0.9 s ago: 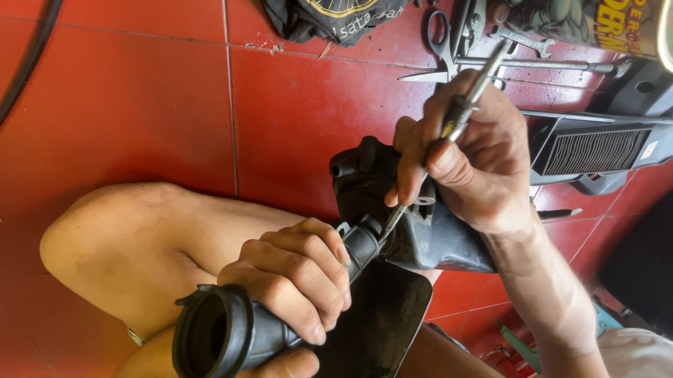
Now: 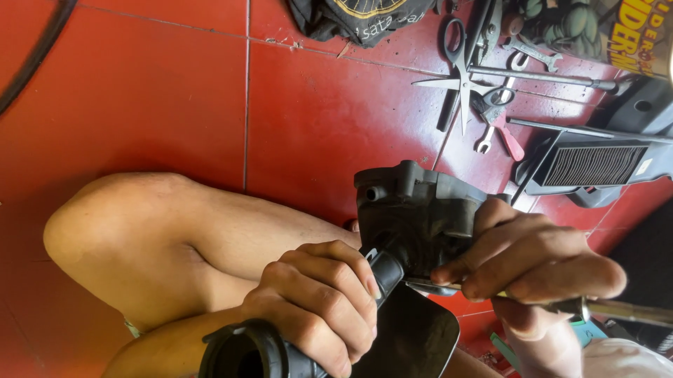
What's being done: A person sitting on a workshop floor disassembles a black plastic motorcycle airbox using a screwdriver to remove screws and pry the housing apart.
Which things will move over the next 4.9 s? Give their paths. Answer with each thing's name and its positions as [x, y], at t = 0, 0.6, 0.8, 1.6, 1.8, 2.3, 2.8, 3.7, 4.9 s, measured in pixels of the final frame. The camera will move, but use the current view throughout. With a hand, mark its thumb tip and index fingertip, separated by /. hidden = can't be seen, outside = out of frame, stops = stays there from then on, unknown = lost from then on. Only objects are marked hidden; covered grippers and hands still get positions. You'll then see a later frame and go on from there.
black plastic airbox with intake hose: [405, 252] [406, 251] [407, 247] [406, 240] [404, 239] [407, 241] [405, 241] [407, 242] [487, 191]
metal screwdriver: [547, 300] [527, 340] [543, 290] [533, 310] [537, 307] [536, 301] [525, 343] [610, 237] hidden
left hand: [323, 362]/[340, 375] [318, 360]/[342, 371] outside/[340, 359] [353, 371]/[342, 351] [352, 363]/[341, 346] [355, 374]/[342, 352] [353, 367]/[342, 344] [333, 360]/[327, 336] [362, 183]/[357, 175]
right hand: [515, 315]/[535, 290] [483, 338]/[507, 331] [543, 305]/[580, 305] [510, 333]/[533, 297] [498, 326]/[524, 291] [513, 318]/[538, 283] [474, 355]/[507, 343] [618, 238]/[623, 230] [504, 90]/[513, 59]

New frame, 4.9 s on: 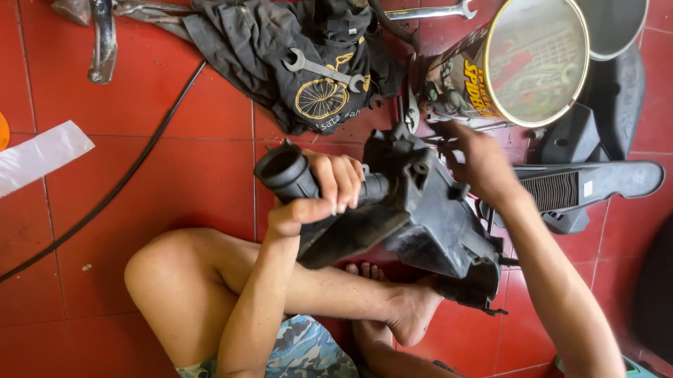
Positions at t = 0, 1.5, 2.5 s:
black plastic airbox with intake hose: [405, 205] [418, 214] [422, 209]
black-handled scissors: hidden [447, 251] [465, 259]
left hand: [329, 211]/[329, 210] [358, 263]/[359, 252] [356, 262]/[359, 249]
right hand: [447, 158]/[443, 138] [467, 245]/[461, 236] [477, 243]/[473, 246]

